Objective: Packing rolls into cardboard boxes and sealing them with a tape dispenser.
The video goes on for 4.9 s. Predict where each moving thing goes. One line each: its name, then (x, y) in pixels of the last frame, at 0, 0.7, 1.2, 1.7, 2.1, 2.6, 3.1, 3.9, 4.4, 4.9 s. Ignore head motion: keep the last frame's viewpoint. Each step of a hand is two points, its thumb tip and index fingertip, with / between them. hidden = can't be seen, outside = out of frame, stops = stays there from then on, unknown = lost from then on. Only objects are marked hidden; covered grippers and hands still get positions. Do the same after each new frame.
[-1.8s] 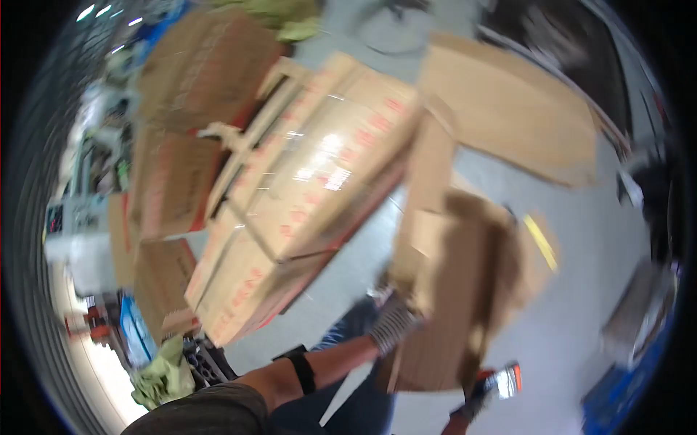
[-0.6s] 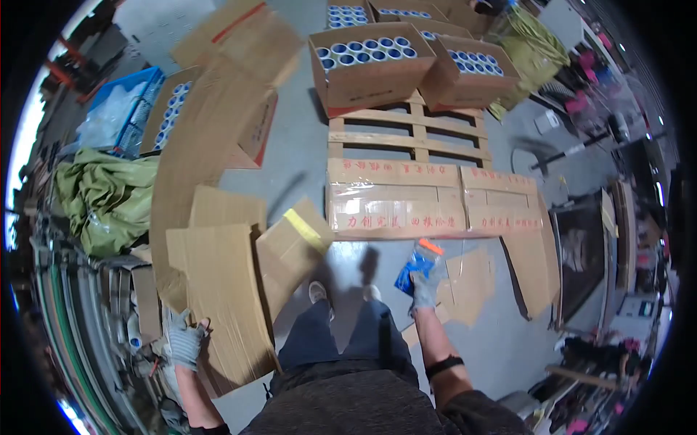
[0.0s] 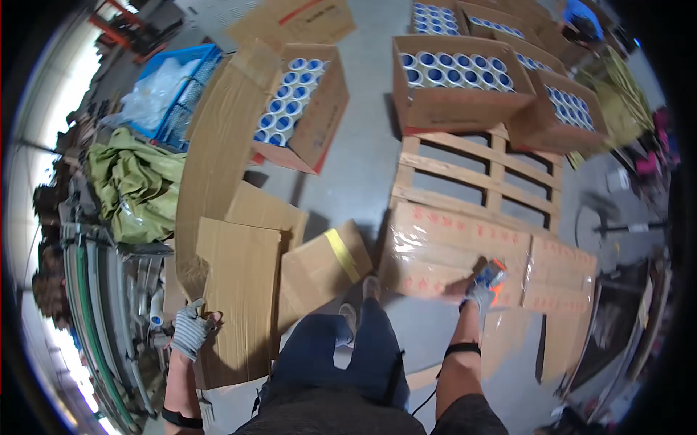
cardboard box of rolls: (300, 107) (300, 107) (300, 107) (300, 107) (309, 98) (308, 123) (280, 155) (286, 155) stops
notched folded cardboard sheet: (237, 299) (175, 160) (179, 78) (209, 82) (214, 94) (214, 94) (214, 94) (222, 75) (257, 148) (286, 158)
cardboard piece with yellow tape: (323, 270) (234, 106) (227, 55) (251, 75) (242, 72) stops
long cardboard strip: (216, 152) (185, 47) (175, 46) (234, 36) stops
plain cardboard sheet: (267, 210) (184, 78) (208, 25) (241, 49) (237, 57) stops
left hand: (217, 312)/(210, 305) (145, 171)/(145, 164) (169, 71)/(167, 71) (201, 77)/(200, 72) (236, 88)/(238, 85) (248, 135)/(247, 138) (209, 92)/(213, 91) (220, 67)/(219, 69) (231, 131)/(235, 131) (266, 152)/(266, 150)
right hand: (497, 276)/(497, 281) (395, 235)/(403, 232) (285, 162)/(292, 164) (284, 106)/(295, 106) (298, 113)/(301, 123) (309, 153)/(309, 158) (265, 141)/(272, 136) (212, 93)/(217, 87) (272, 162)/(291, 168) (301, 180)/(304, 180)

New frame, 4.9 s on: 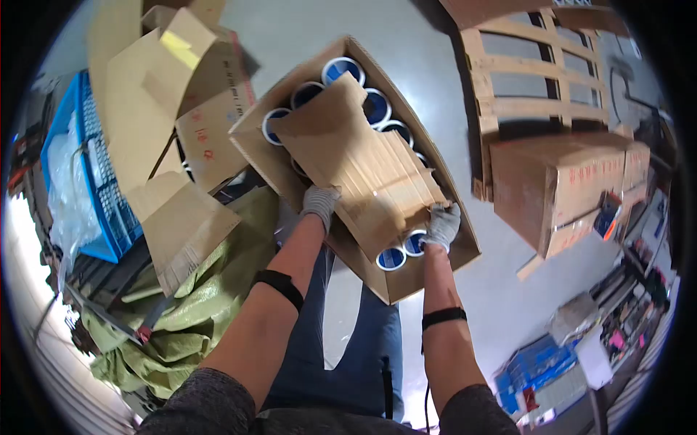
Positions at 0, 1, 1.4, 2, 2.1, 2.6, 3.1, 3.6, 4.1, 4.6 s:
notched folded cardboard sheet: (359, 165) (396, 196) (377, 236) (387, 188) (382, 192) (388, 203) (384, 200) (385, 207) (391, 204) (391, 204)
cardboard piece with yellow tape: (169, 71) (169, 71) (169, 71) (169, 71) (169, 71) (169, 71) (175, 92) (138, 88) (189, 119) (189, 119)
long cardboard strip: (111, 38) (111, 38) (111, 38) (111, 38) (111, 38) (111, 38) (111, 38) (111, 38) (120, 80) (94, 129)
left hand: (337, 186)/(331, 180) (373, 225)/(371, 223) (381, 227)/(393, 200) (374, 194)/(385, 172) (355, 165)/(363, 145) (272, 119)/(259, 80) (157, 132)/(147, 95) (84, 129)/(83, 124) (115, 175)/(110, 176) (76, 201)/(77, 199)
right hand: (437, 206)/(442, 203) (392, 254)/(408, 228) (434, 228)/(434, 224) (448, 212)/(445, 208) (442, 211)/(440, 203) (427, 238)/(444, 218) (352, 202)/(350, 178) (312, 189)/(309, 167) (222, 217)/(233, 184) (171, 281)/(167, 262)

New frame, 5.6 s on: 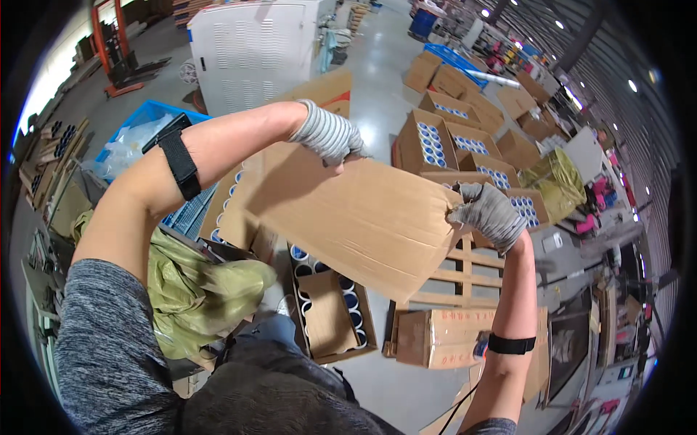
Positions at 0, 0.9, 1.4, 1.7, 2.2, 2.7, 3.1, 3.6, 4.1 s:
long cardboard strip: (348, 223) (341, 300) (339, 279) (366, 192) (326, 254) (287, 246) (266, 184) (296, 282) (311, 264)
torn cardboard offcut: hidden hidden hidden hidden hidden (355, 275) (398, 324) (367, 322) (367, 322)
left hand: (331, 173)/(345, 167) (419, 270)/(416, 265) (419, 248)/(418, 239) (455, 168)/(449, 168) (390, 206)/(390, 207) (371, 201)/(354, 199) (254, 125)/(255, 131) (289, 226)/(290, 231) (299, 253)/(297, 248)
right hand: (448, 219)/(454, 207) (410, 271)/(413, 270) (410, 245)/(409, 242) (436, 161)/(436, 163) (398, 224)/(394, 213) (395, 255)/(404, 245) (405, 325)/(410, 325) (342, 361)/(345, 358) (337, 284)/(339, 286)

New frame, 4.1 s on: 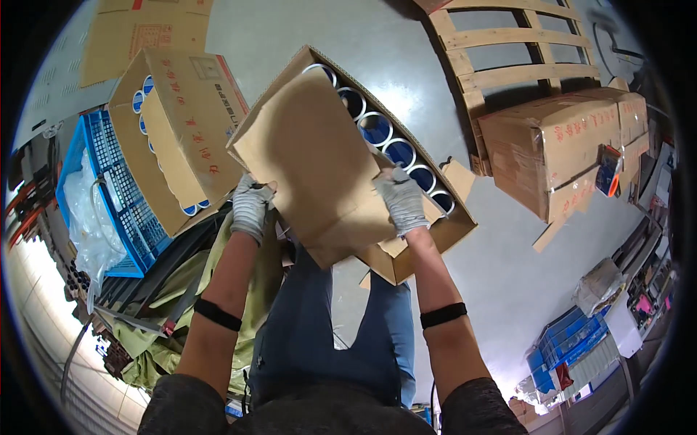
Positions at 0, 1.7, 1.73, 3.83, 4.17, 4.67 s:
long cardboard strip: (314, 169) (346, 160) (346, 160) (379, 162) stops
left hand: (278, 180)/(270, 172) (302, 160)/(293, 159) (305, 161)/(286, 156) (330, 135)/(318, 110) (345, 130)/(330, 107) (337, 130)/(322, 107)
right hand: (381, 186)/(387, 179) (410, 172)/(411, 169) (406, 171)/(408, 167) (403, 219)/(419, 191) (432, 245)/(448, 236) (411, 203)/(448, 202)

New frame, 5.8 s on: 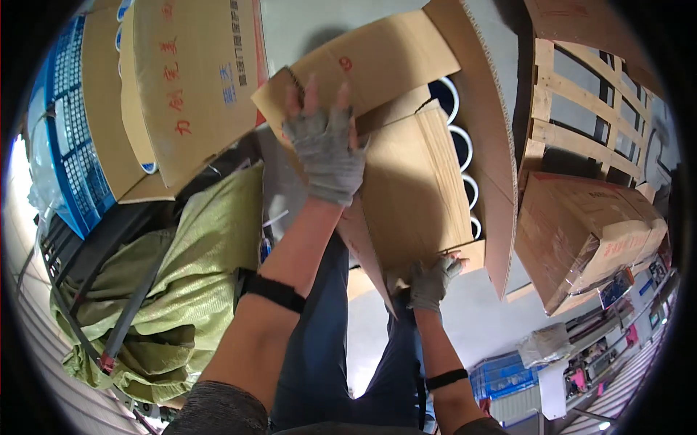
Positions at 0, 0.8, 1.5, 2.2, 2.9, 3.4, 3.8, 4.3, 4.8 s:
blue and orange tape dispenser: (615, 288) (615, 288) (615, 288) (622, 282) (554, 303) (362, 110) (325, 140) (313, 156) (305, 139)
cardboard box of rolls: (397, 163) (398, 174) (386, 143) (415, 150) (383, 155) (403, 161) (395, 149) (395, 149) (377, 133)
left hand: (349, 121)/(345, 85) (377, 150)/(371, 119) (371, 135)/(365, 96) (345, 59)/(339, 34) (305, 57)/(299, 45) (325, 51)/(323, 37) (313, 105)/(325, 89) outside (299, 72)/(298, 64)
right hand: (418, 264)/(458, 253) (394, 272)/(416, 252) (402, 252)/(437, 229) (616, 285)/(619, 291) (489, 235)/(480, 230) (359, 160)/(366, 146) (363, 187)/(366, 173) (321, 188)/(341, 176) (314, 175)/(337, 165)

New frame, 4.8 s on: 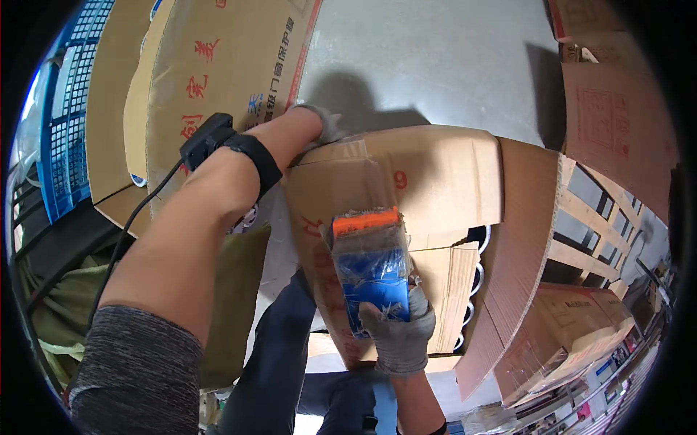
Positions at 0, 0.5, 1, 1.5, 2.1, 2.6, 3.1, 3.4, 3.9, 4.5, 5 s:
blue and orange tape dispenser: (370, 266) (390, 388) (448, 429) (440, 427) (436, 409) (444, 420) (526, 406) (540, 409) (547, 403) hidden hidden
cardboard box of rolls: (414, 245) (421, 280) (439, 320) (441, 376) (444, 379) (429, 323) (419, 298) (422, 297) (441, 313) (418, 398) outside
left hand: (348, 141)/(347, 129) (405, 178)/(398, 131) (409, 260)/(438, 235) (401, 328)/(430, 321) (418, 365)/(434, 353) (415, 368)/(429, 351) (414, 363)/(435, 352) (443, 305)/(464, 282) (533, 257)/(523, 232) (400, 429)/(404, 405) outside
right hand: (365, 304)/(387, 293) (377, 366)/(399, 357) (381, 360)/(400, 351) (395, 397)/(410, 386) (400, 377)/(407, 368) (426, 381)/(422, 379) (514, 368)/(517, 358) (500, 368)/(506, 361) (488, 362)/(501, 357) outside/(504, 411) outside/(459, 427)

